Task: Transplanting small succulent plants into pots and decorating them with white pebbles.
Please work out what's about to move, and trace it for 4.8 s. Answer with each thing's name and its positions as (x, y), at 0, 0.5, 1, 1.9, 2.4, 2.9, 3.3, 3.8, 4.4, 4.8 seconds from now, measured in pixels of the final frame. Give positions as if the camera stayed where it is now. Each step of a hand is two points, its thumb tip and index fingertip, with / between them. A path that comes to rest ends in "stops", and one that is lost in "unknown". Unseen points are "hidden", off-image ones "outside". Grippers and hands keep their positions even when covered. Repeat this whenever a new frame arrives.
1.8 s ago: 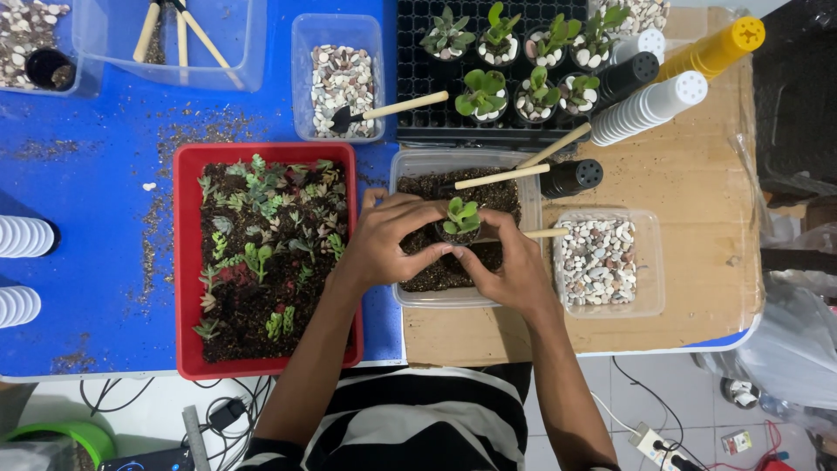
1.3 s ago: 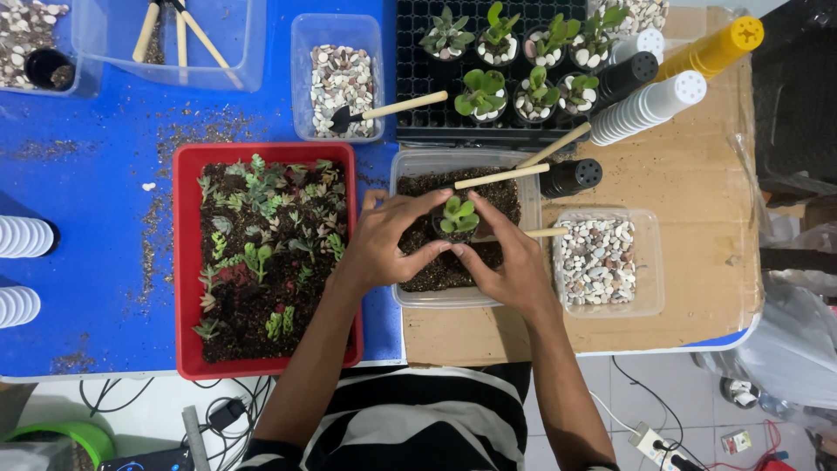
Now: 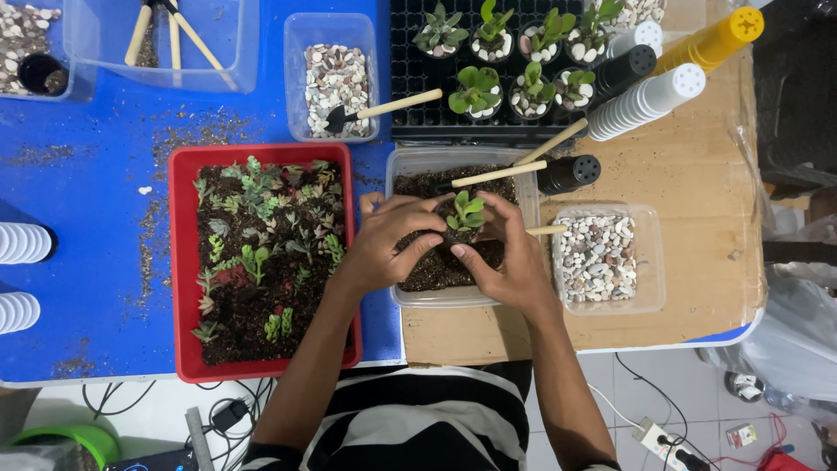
small black pot with green succulent: (463, 218) (462, 219) (461, 218) (436, 221) (437, 222) (438, 221) (439, 216) (449, 221) (448, 209) (437, 204)
left hand: (441, 238)/(444, 229) (437, 237)/(450, 234) (445, 257)/(432, 204) (445, 255)/(429, 204) (445, 248)/(427, 204) (446, 250)/(427, 203) (447, 249)/(428, 199) (457, 256)/(438, 199) (458, 243)/(456, 187) (453, 237)/(446, 178)
right hand: (460, 245)/(486, 190) (459, 244)/(485, 192) (461, 247)/(489, 194) (597, 240)/(599, 229) (562, 244)/(566, 226) (565, 258)/(563, 235) (562, 264)/(564, 243) (561, 261)/(563, 244) (619, 240)/(615, 232) (634, 239)/(619, 216)

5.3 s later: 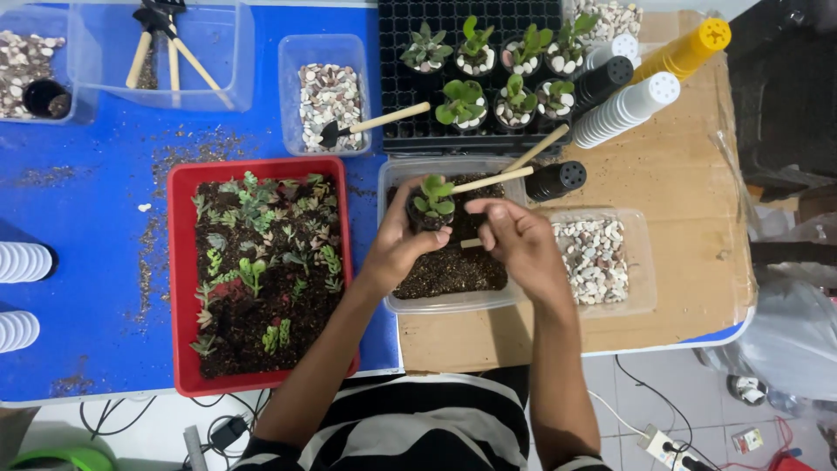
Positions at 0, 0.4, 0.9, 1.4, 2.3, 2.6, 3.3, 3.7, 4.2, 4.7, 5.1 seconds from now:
small black pot with green succulent: (432, 207) (429, 204) (445, 217) (436, 211) (446, 216) (444, 216) (431, 211) (426, 210) (433, 212) (440, 214) (442, 215)
handful of white pebbles: hidden hidden hidden hidden (450, 233) (460, 236) (477, 241) (478, 217) (474, 220) (470, 224) (474, 233)
left hand: (446, 235)/(438, 179) (451, 234)/(436, 178) (447, 251)/(448, 192) (441, 247)/(440, 187) (450, 251)/(454, 191) (445, 250)/(448, 191) (444, 249)/(436, 188) (441, 243)/(433, 182) (444, 244)/(438, 185) (447, 247)/(444, 191) (450, 248)/(447, 192)
right hand: (499, 210)/(470, 203) (486, 209)/(465, 237) (491, 212)/(471, 241) (487, 240)/(479, 265) (451, 234)/(451, 228) (469, 243)/(460, 236) (488, 264)/(482, 216) (476, 232)/(478, 199) (488, 218)/(479, 209) (479, 224)/(470, 211) (466, 229)/(467, 220)

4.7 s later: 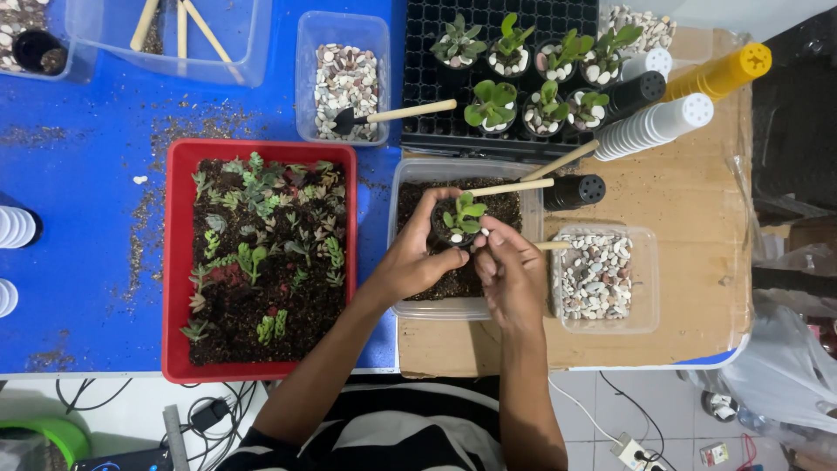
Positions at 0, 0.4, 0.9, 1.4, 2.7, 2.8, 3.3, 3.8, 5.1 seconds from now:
handful of white pebbles: (485, 233) (489, 242) (495, 254) (500, 266) (505, 225) (504, 227) (499, 245) hidden (519, 238)
left hand: (463, 256)/(464, 197) (466, 258)/(468, 199) (467, 255)/(468, 199) (470, 252)/(466, 202) (467, 247)/(446, 195) (467, 250)/(452, 196) (462, 250)/(459, 195) (460, 250)/(461, 193) (450, 247)/(460, 206)
right hand: (495, 233)/(486, 219) (480, 238)/(482, 227) (484, 237)/(480, 230) (511, 244)/(490, 236) (502, 229)/(502, 207) (500, 229)/(499, 209) (462, 237)/(473, 223) (473, 234)/(471, 223) (512, 244)/(517, 224)

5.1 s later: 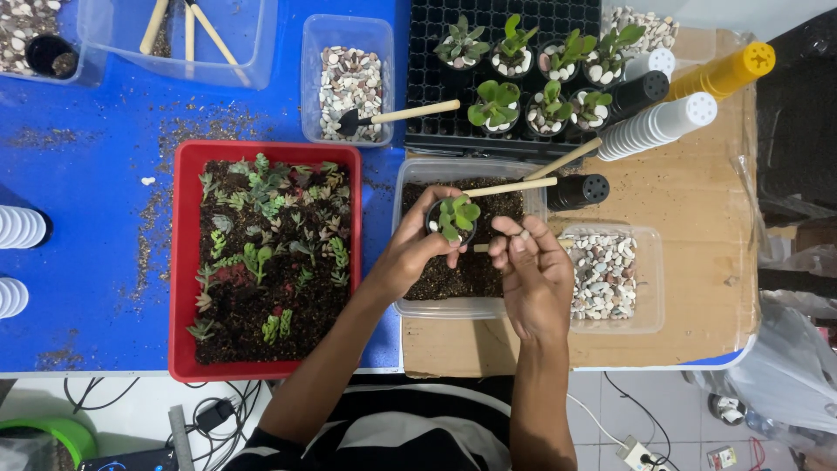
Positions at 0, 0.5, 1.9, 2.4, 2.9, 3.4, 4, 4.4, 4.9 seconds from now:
small black pot with green succulent: (452, 220) (458, 224) (462, 232) (453, 215) (459, 214) (467, 223) (470, 229) (457, 219) (455, 215)
handful of white pebbles: (522, 237) hidden hidden (504, 247) (502, 235) (505, 238) (508, 240) (504, 241) (515, 232)
left hand: (453, 246)/(463, 204) (461, 254)/(468, 196) (469, 271)/(474, 210) (468, 246)/(447, 196) (473, 248)/(464, 194) (473, 258)/(473, 201) (474, 263)/(481, 205) (468, 254)/(471, 194) (470, 252)/(468, 189)
right hand: (515, 242)/(519, 223) (511, 237)/(493, 213) (479, 244)/(488, 231) (505, 256)/(519, 224) (505, 239)/(513, 221) (494, 236)/(506, 223) (483, 240)/(500, 226) (512, 237)/(511, 220) (510, 239)/(507, 217)

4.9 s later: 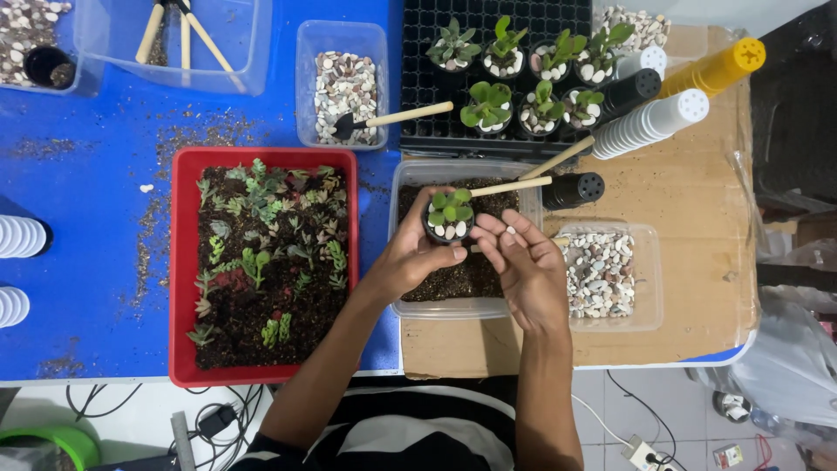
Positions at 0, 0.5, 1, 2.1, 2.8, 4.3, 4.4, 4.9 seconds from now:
left hand: (464, 252)/(461, 190) (471, 255)/(468, 196) (472, 257)/(471, 197) (468, 252)/(464, 200) (462, 237)/(469, 213) (471, 252)/(458, 202) (472, 254)/(463, 203) (465, 248)/(460, 195)
right hand: (505, 239)/(502, 217) (507, 227)/(493, 208) (470, 234)/(481, 220) (505, 232)/(513, 228) (596, 271)/(589, 259) (566, 286)/(564, 270) (565, 283)/(564, 268) (585, 270)/(586, 263)

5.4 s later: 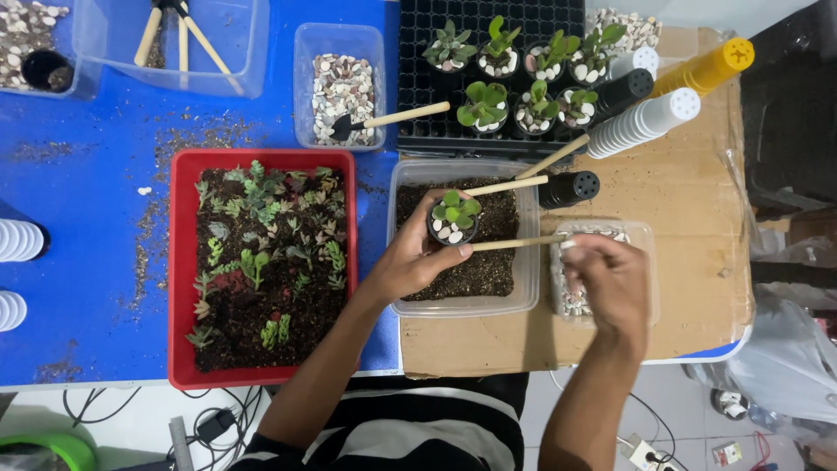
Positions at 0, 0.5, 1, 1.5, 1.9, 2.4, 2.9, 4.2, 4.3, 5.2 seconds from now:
pinch of white pebbles: (569, 245) (478, 229) (491, 232) (504, 236) (506, 237) hidden hidden (510, 235) (508, 235) (502, 243)
left hand: (468, 246)/(465, 195) (468, 248)/(465, 196) (470, 247)/(465, 196) (469, 246)/(468, 205) (472, 255)/(472, 208) (469, 250)/(472, 212) (469, 260)/(469, 210) (453, 258)/(470, 202) (455, 258)/(474, 205) (467, 261)/(467, 212)
right hand: (574, 248)/(571, 241) (484, 236)/(481, 227) (489, 232)/(484, 217) (470, 231)/(472, 222) (470, 234)/(479, 226) (473, 231)/(487, 224) (502, 217)/(507, 217) (481, 230)/(500, 228) (476, 233)/(494, 226) (510, 242)/(514, 215)

